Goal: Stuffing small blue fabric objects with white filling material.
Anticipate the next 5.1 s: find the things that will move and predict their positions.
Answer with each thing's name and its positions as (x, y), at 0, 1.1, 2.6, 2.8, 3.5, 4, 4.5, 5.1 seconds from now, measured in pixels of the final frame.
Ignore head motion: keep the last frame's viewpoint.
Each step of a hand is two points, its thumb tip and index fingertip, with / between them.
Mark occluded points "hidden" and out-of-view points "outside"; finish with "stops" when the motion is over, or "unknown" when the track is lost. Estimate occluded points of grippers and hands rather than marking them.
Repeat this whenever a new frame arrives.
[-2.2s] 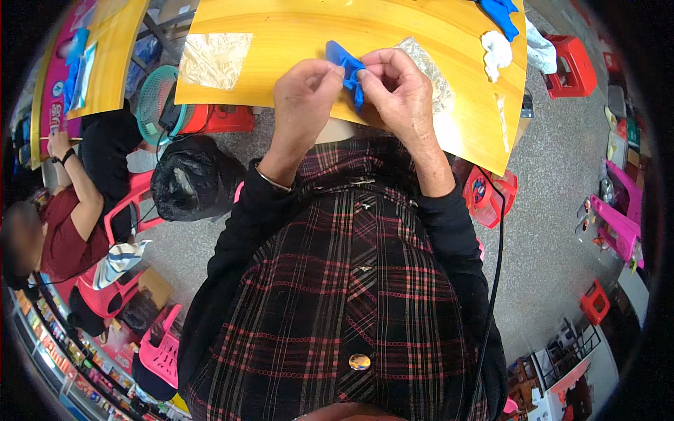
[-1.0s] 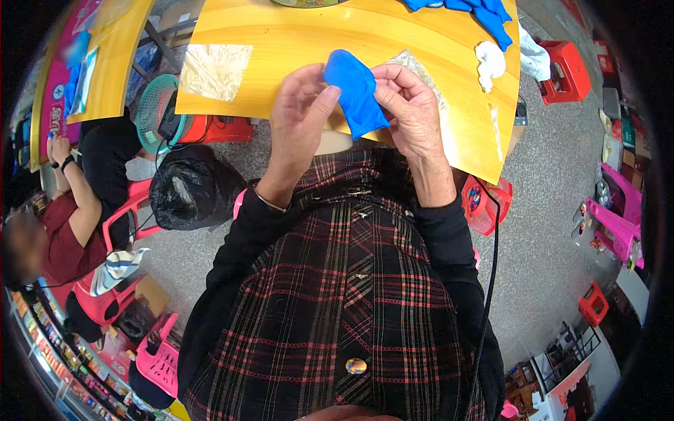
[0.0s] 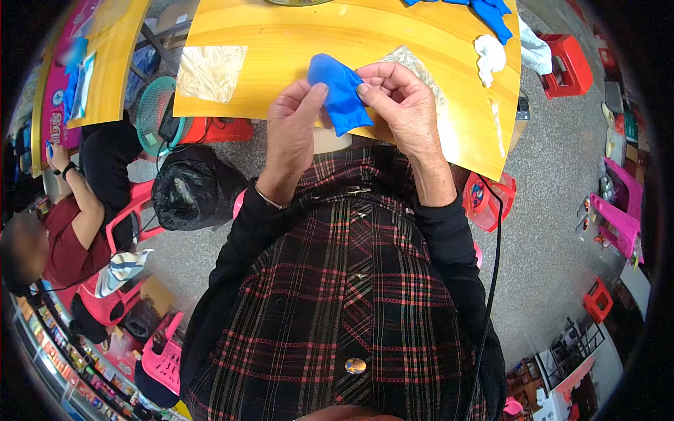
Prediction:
small blue fabric shell: (340, 93) (338, 87) (337, 80) (338, 85) (337, 74) (345, 68) (364, 61) (372, 63)
clear plastic bag of whitish filling: (415, 67) (415, 67) (415, 67) (415, 67) (387, 71) (382, 75) (388, 101) (389, 100)
left hand: (319, 88)/(325, 88) (328, 95)/(330, 90) (330, 99)/(326, 100) (330, 103)/(326, 102) (341, 90)/(334, 92) (345, 77)/(340, 75) (360, 85)/(358, 77) (360, 86)/(355, 83)
right hand: (357, 90)/(356, 74) (357, 86)/(356, 74) (351, 98)/(345, 88) (351, 95)/(356, 84) (378, 80)/(411, 52) (380, 79)/(384, 65) (379, 96)/(374, 80) (380, 87)/(381, 76)

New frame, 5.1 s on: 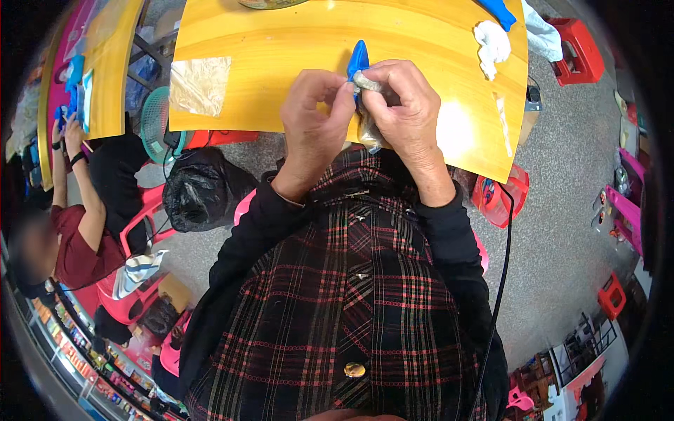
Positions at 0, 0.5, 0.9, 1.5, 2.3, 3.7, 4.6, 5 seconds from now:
small blue fabric shell: (358, 63) (352, 64) (359, 68) (356, 75) (341, 70) (347, 78) (341, 87) (349, 93)
clear plastic bag of whitish filling: (370, 109) (370, 114) (371, 121) (371, 135) (369, 130) (371, 109) (365, 126) (373, 130)
left hand: (348, 89)/(342, 87) (346, 92)/(342, 85) (345, 95)/(342, 89) (353, 102)/(353, 100) (342, 94)/(340, 87) (344, 105)/(342, 101) (347, 113)/(346, 109) (348, 118)/(349, 115)
right hand: (370, 88)/(369, 77) (365, 99)/(357, 78) (362, 92)/(359, 79) (366, 84)/(371, 73) (365, 109)/(355, 88) (374, 106)/(373, 89) (367, 110)/(359, 90) (364, 109)/(372, 91)

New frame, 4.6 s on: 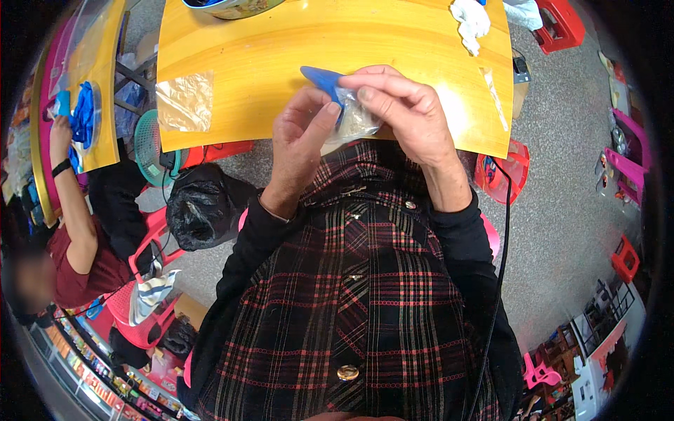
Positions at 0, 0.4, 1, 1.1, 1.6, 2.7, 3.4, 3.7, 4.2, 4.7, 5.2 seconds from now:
small blue fabric shell: (325, 83) (335, 88) (352, 93) (349, 88) (334, 69) (335, 88) (379, 96) (383, 93) (274, 105) (226, 151) (209, 172)
clear plastic bag of whitish filling: (355, 119) (362, 123) (378, 116) (374, 118) (365, 95) hidden hidden (384, 129) (301, 127) (254, 171) (233, 188)
round metal tin of blue fabric pieces: (232, 5) (232, 5) (232, 5) (232, 5) (232, 5) (232, 5) (232, 5) (232, 5) (232, 5) (134, 33) (106, 113)
left hand: (335, 109)/(334, 105) (337, 114)/(337, 111) (358, 126)/(354, 121) (359, 123)/(353, 116) (341, 100)/(328, 97) (348, 106)/(339, 98) (381, 125)/(377, 112) (377, 110)/(371, 103) (285, 122)/(274, 120) (242, 165)/(230, 165) (226, 183)/(212, 185)
right hand: (355, 103)/(344, 84) (352, 103)/(358, 83) (360, 103)/(363, 88) (363, 97)/(370, 87) (372, 97)/(365, 65) (363, 110)/(353, 95) (388, 106)/(389, 95) (391, 99)/(398, 96) outside outside (141, 52)/(157, 54)

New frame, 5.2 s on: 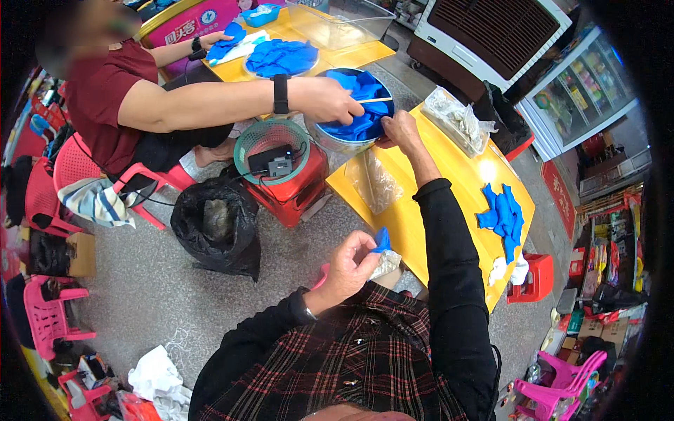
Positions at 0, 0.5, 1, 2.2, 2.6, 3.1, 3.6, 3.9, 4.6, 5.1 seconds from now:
small blue fabric shell: (381, 241) (383, 240) (390, 243) (392, 246) (392, 246) (388, 244) (398, 250) (403, 254) stops
clear plastic bag of whitish filling: (386, 263) (387, 261) (393, 266) (395, 268) (395, 268) (392, 267) (399, 273) stops
round metal tin of blue fabric pieces: (351, 112) (346, 109) (359, 109) (363, 109) (360, 110) (356, 116) (380, 114) (396, 120) stops
left hand: (380, 255)/(375, 248) (380, 255)/(375, 246) (386, 258)/(381, 249) (387, 260)/(384, 252) (387, 260)/(382, 251) (387, 258)/(382, 251) (391, 264)/(386, 255) (399, 269)/(394, 259) stops
right hand: (389, 120)/(389, 134) (385, 118)/(386, 135) (395, 121)/(394, 135) (395, 121)/(394, 135) (395, 119)/(394, 133) (390, 122)/(393, 135) (411, 127)/(407, 140) (426, 136)/(420, 148) (421, 135)/(415, 147) (419, 134)/(414, 146)

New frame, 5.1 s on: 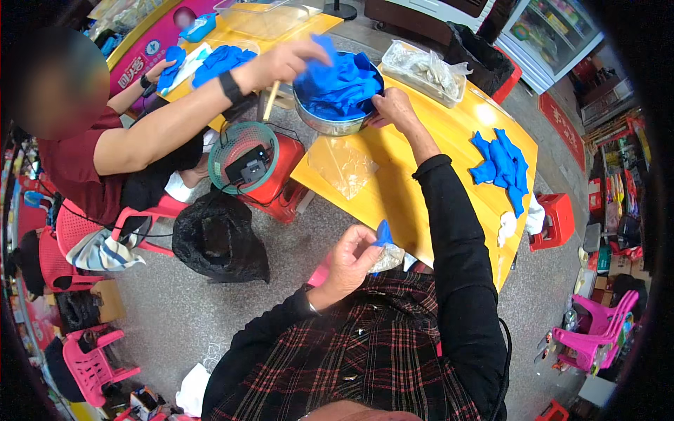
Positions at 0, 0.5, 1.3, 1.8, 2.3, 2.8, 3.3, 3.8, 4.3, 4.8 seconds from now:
small blue fabric shell: (383, 234) (385, 236) (390, 234) (377, 224) (367, 195) (429, 220) (445, 234) (448, 241) (448, 246) (454, 241)
clear plastic bag of whitish filling: (389, 257) (391, 259) (394, 257) (383, 247) (378, 219) (432, 244) (439, 258) (446, 262) (453, 265) (452, 257)
round metal tin of blue fabric pieces: (338, 94) (351, 101) (374, 110) stops
left hand: (380, 250)/(374, 242) (382, 251)/(376, 243) (387, 247)/(381, 241) (376, 236)/(369, 231) (365, 209)/(354, 203) (423, 233)/(417, 225) (438, 244)/(435, 236) (442, 254)/(442, 249) (444, 262)/(444, 254) (445, 254)/(446, 248)
right hand: (376, 98)/(375, 113) (390, 104)/(390, 119) (371, 87)/(379, 67) (352, 113)/(360, 104) (392, 122)/(387, 107) (430, 241)/(439, 230) (443, 258)/(447, 247) (446, 250)/(452, 242) (454, 255)/(459, 242) (449, 270)/(456, 256)

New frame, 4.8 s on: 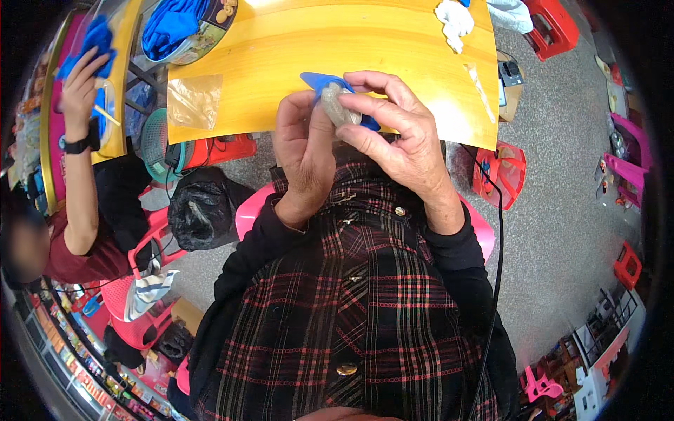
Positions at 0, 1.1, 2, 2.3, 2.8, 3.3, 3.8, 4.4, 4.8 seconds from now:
small blue fabric shell: (325, 84) (345, 92) (354, 81) (356, 76) (359, 88) (358, 98) (370, 89) (357, 84) (380, 67)
clear plastic bag of whitish filling: (340, 107) (360, 119) (369, 112) (362, 106) (360, 114) (357, 115) (369, 119) (369, 109) (385, 92)
left hand: (326, 109)/(323, 99) (342, 116)/(339, 114) (361, 101)/(353, 99) (354, 94)/(352, 92) (360, 106)/(353, 101) (365, 113)/(348, 114) (358, 110)/(360, 100) (355, 102)/(355, 104) (380, 117)/(363, 93)
right hand: (347, 129)/(343, 102) (357, 107)/(361, 84) (379, 98)/(374, 82) (371, 109)/(371, 85) (374, 118)/(372, 93) (376, 106)/(374, 76) (377, 94)/(376, 80) (369, 114)/(364, 73) (390, 79)/(389, 54)

